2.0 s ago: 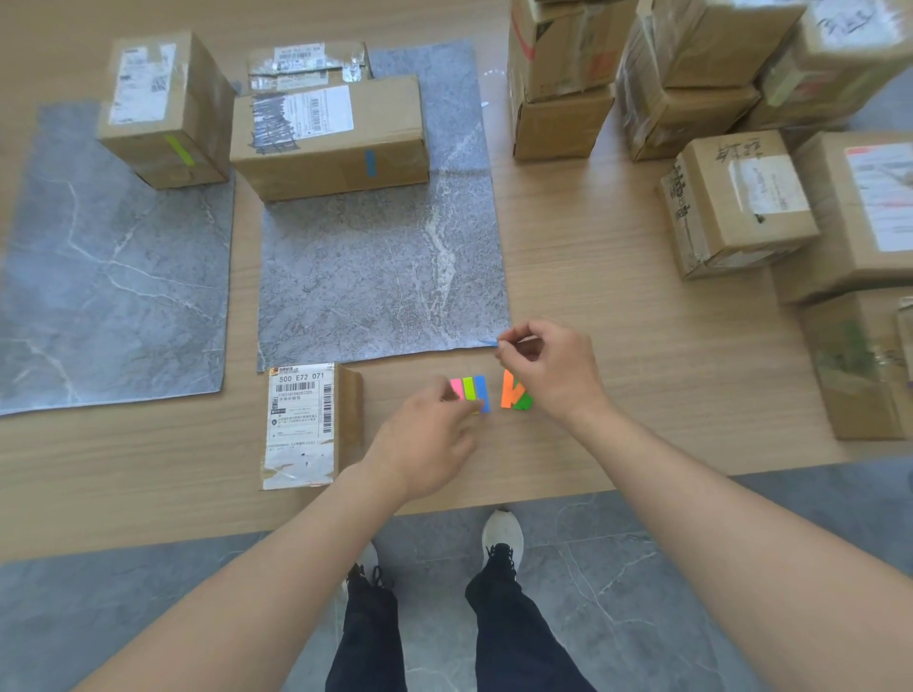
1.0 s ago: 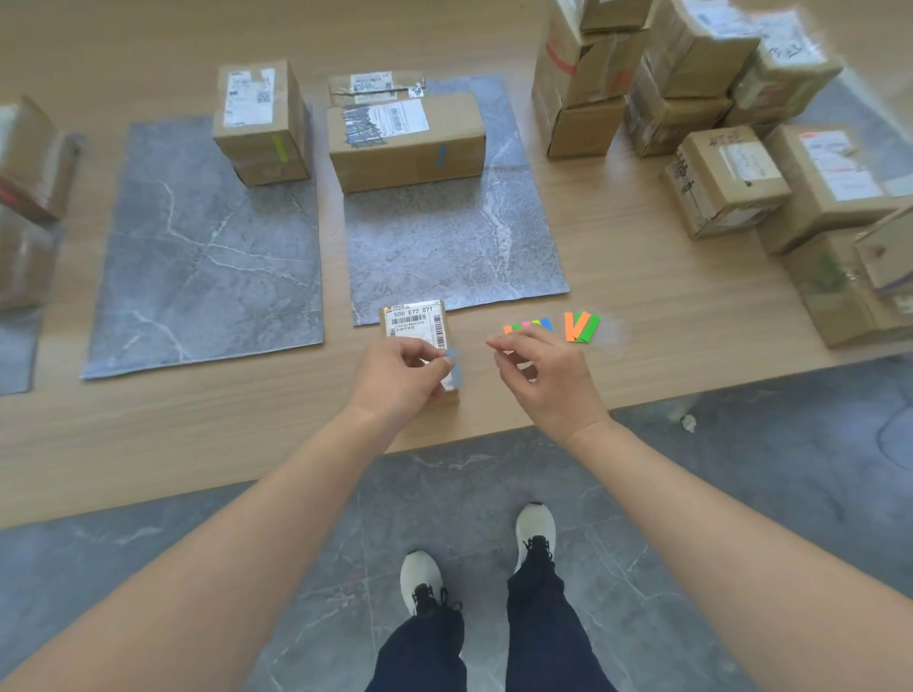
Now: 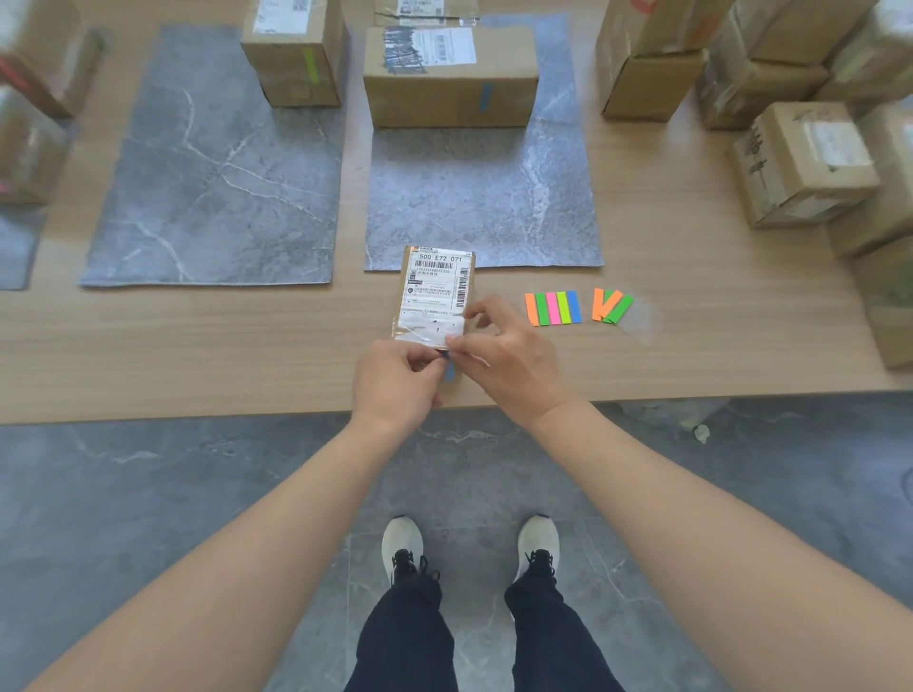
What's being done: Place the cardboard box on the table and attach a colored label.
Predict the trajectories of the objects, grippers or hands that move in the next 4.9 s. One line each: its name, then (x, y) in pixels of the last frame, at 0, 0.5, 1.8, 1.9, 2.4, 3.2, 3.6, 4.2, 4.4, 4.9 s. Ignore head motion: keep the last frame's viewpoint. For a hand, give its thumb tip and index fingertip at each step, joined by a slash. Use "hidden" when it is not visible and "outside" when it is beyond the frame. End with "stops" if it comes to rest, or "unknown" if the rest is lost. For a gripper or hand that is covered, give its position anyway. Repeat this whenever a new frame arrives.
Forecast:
small cardboard box with full white barcode label: (435, 305) (434, 305) (402, 210) (397, 190) (402, 146) (402, 151) stops
blue sticky label: (451, 370) (451, 360) (411, 267) (406, 247) (419, 179) (415, 179) (416, 182) (416, 182) (416, 182) hidden
left hand: (442, 358)/(450, 374) (391, 362)/(398, 369) (307, 165)/(352, 178) (300, 139)/(345, 151) (344, 99)/(372, 109) (347, 95)/(362, 105) (319, 5)/(343, 6) outside outside outside
right hand: (455, 345)/(456, 350) (459, 349)/(461, 346) (440, 197)/(407, 214) (431, 170)/(400, 195) (427, 104)/(408, 131) (439, 109)/(427, 125) (447, 28)/(431, 65) outside outside outside

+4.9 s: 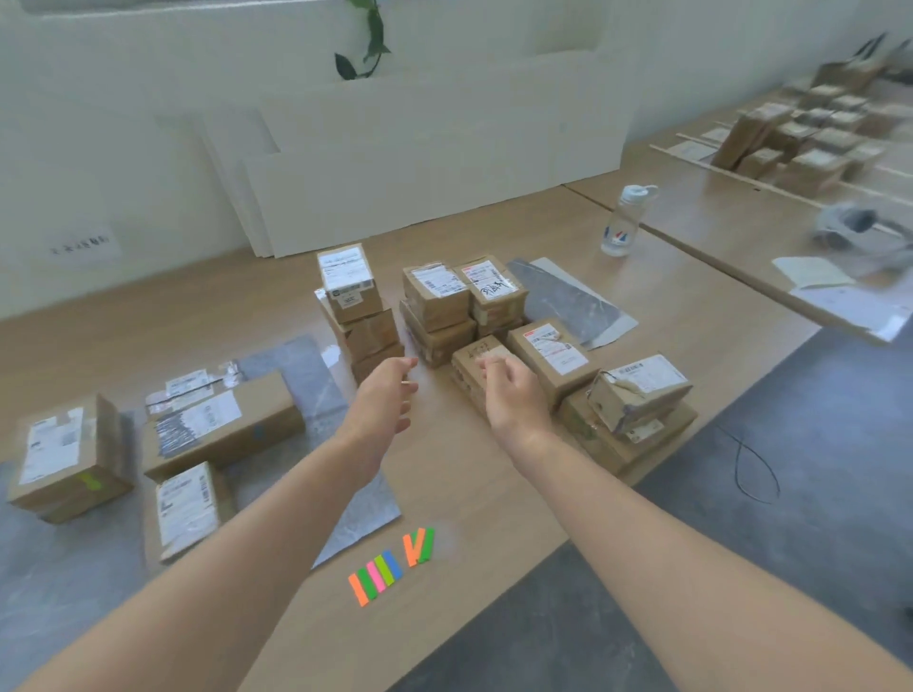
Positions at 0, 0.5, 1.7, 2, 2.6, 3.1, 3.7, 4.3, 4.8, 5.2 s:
square cardboard box with black handwriting: (478, 368) (478, 368) (489, 372) (483, 376) (464, 364) (440, 365) (413, 455) (263, 570) outside outside
left hand: (405, 361)/(416, 361) (482, 351)/(486, 354) (467, 345)/(471, 353) (466, 344)/(482, 348) (439, 331)/(456, 333) (403, 335)/(426, 338) (373, 438)/(399, 444) (159, 594)/(207, 591) outside outside
right hand: (493, 356)/(479, 373) (570, 346)/(555, 361) (516, 336)/(521, 346) (505, 337)/(498, 350) (486, 326)/(478, 346) (465, 328)/(456, 351) (439, 420)/(430, 443) (281, 533)/(284, 561) (133, 671)/outside outside

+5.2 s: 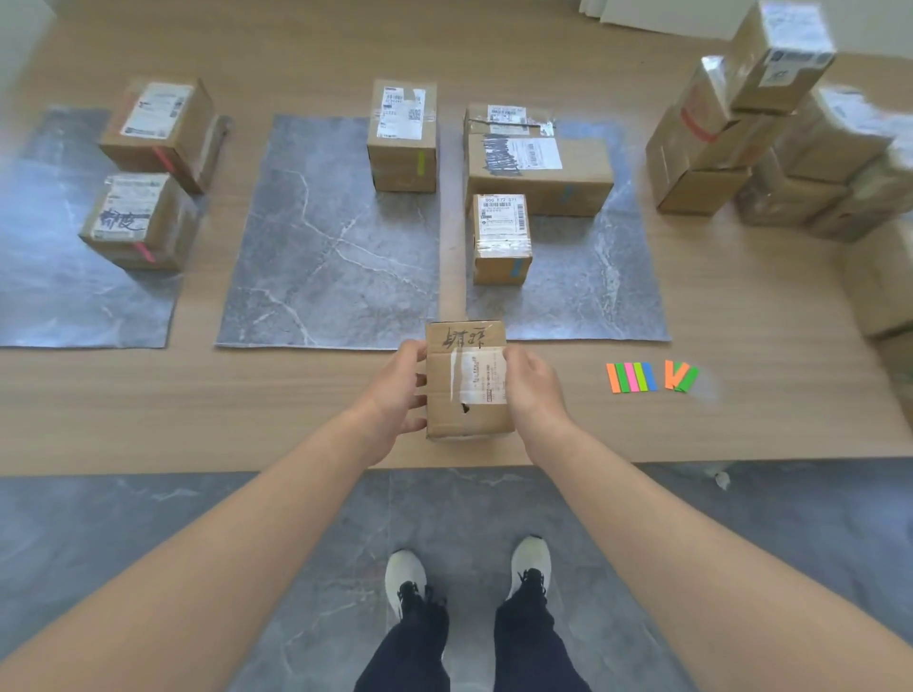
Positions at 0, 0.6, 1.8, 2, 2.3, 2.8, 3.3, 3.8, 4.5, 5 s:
yellow-green sticky label: hidden hidden (658, 374) (653, 376) (642, 374) (641, 377) (649, 359) (657, 339) (595, 367) (534, 423)
left hand: (425, 346)/(449, 355) (433, 336)/(449, 350) (636, 346)/(642, 355) (634, 353)/(643, 362) (637, 365)/(652, 368) (630, 397)/(639, 389) (634, 404)/(647, 384) (640, 365)/(639, 365) (591, 373)/(594, 378) (530, 419)/(526, 421)
right hand: (511, 354)/(491, 379) (533, 359)/(520, 383) (671, 392)/(652, 367) (648, 390)/(635, 370) (637, 396)/(634, 371) (650, 383)/(633, 371) (646, 370)/(643, 370) (664, 345)/(665, 343) (599, 390)/(600, 378) (552, 434)/(555, 418)

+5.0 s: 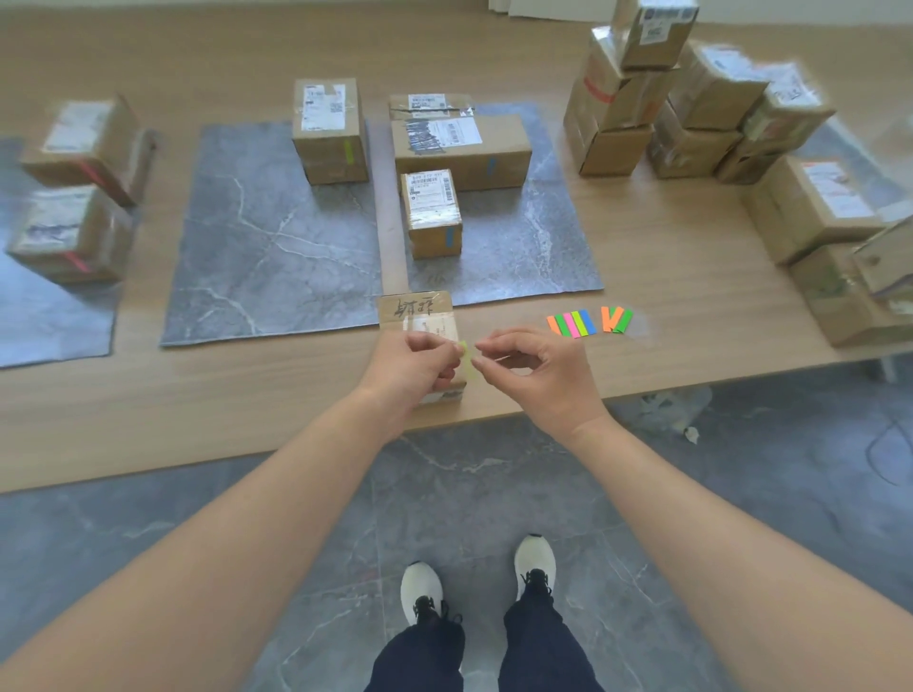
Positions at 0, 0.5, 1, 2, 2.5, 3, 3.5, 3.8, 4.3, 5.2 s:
square cardboard box with black handwriting: (419, 332) (419, 332) (419, 332) (417, 348) (413, 305) (373, 232) (335, 206) (332, 204) (340, 215) (343, 226)
yellow-green sticky label: (465, 357) (445, 408) (452, 408) (444, 394) (438, 345) (399, 260) (360, 223) (348, 220) (348, 234) (352, 239)
left hand: (462, 354)/(459, 358) (444, 396)/(447, 401) (449, 391)/(450, 396) (367, 352)/(390, 361) (347, 294)/(382, 303) (305, 213)/(338, 216) (271, 181)/(300, 191) (272, 180)/(299, 190) (281, 185)/(304, 202) (236, 53)/(256, 90)
right hand: (482, 362)/(482, 347) (468, 387)/(447, 369) (448, 386)/(451, 391) (456, 341)/(454, 346) (457, 285)/(438, 306) (414, 199)/(404, 237) (367, 170)/(362, 195) (359, 170)/(355, 193) (359, 182)/(362, 204) (369, 64)/(371, 95)

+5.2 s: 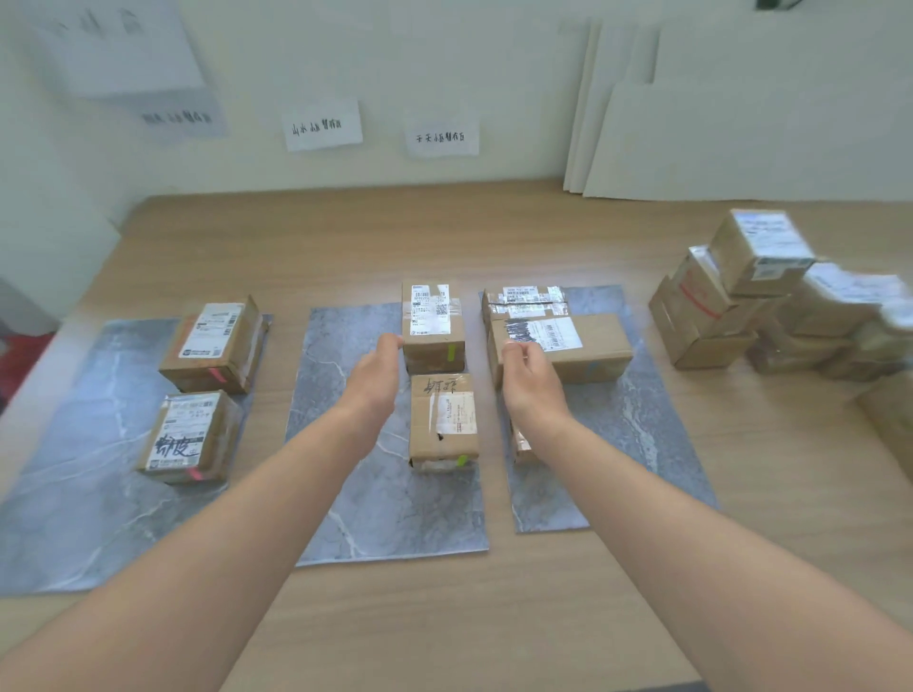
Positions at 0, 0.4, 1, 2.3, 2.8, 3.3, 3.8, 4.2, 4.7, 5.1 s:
small cardboard box with torn shipping label: hidden hidden outside outside outside outside outside outside outside (835, 454)
left hand: (394, 338)/(397, 348) (439, 318)/(441, 329) (582, 360)/(579, 360) outside outside outside outside outside outside (857, 434)/(875, 445)
right hand: (513, 340)/(506, 354) (583, 305)/(561, 326) (764, 372)/(716, 404) outside outside outside outside outside outside outside

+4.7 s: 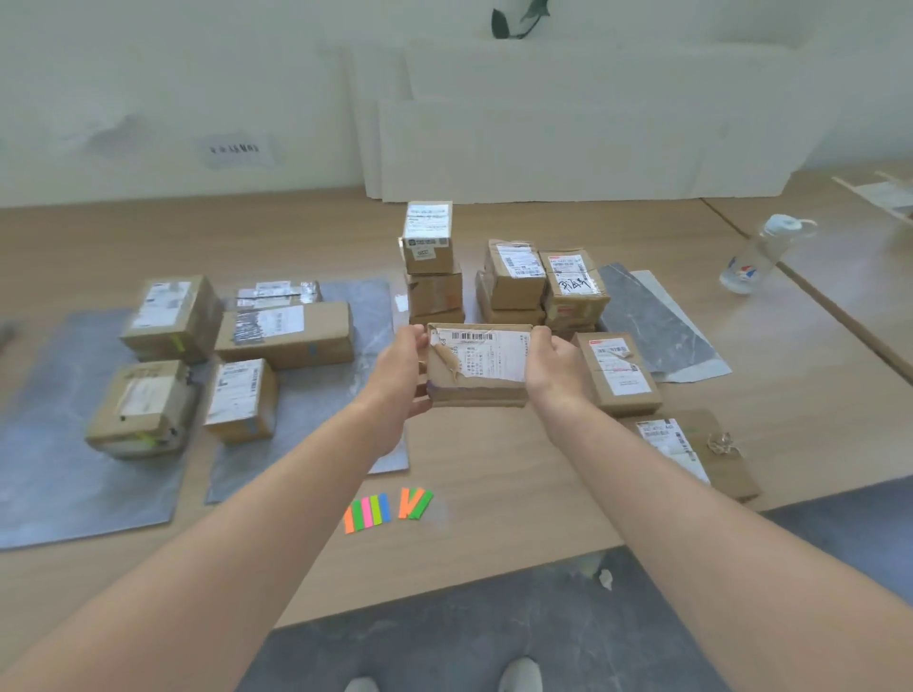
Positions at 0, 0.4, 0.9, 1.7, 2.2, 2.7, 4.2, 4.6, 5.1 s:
small cardboard box with torn shipping label: (478, 364) (339, 389) (229, 452) (165, 565) (186, 561) (178, 558) (187, 555) stops
left hand: (419, 329)/(449, 342) (239, 357)/(288, 369) (95, 443)/(140, 443) (55, 545)/(100, 556) (98, 529)/(136, 533) (97, 526)/(128, 545) (335, 544)/(353, 525) stops
right hand: (545, 329)/(523, 362) (389, 350)/(373, 380) (280, 405)/(270, 442) (189, 535)/(193, 552) (208, 552)/(181, 570) (203, 564)/(169, 577) (361, 527)/(360, 509) (366, 514)/(364, 512) (372, 493)/(372, 496)

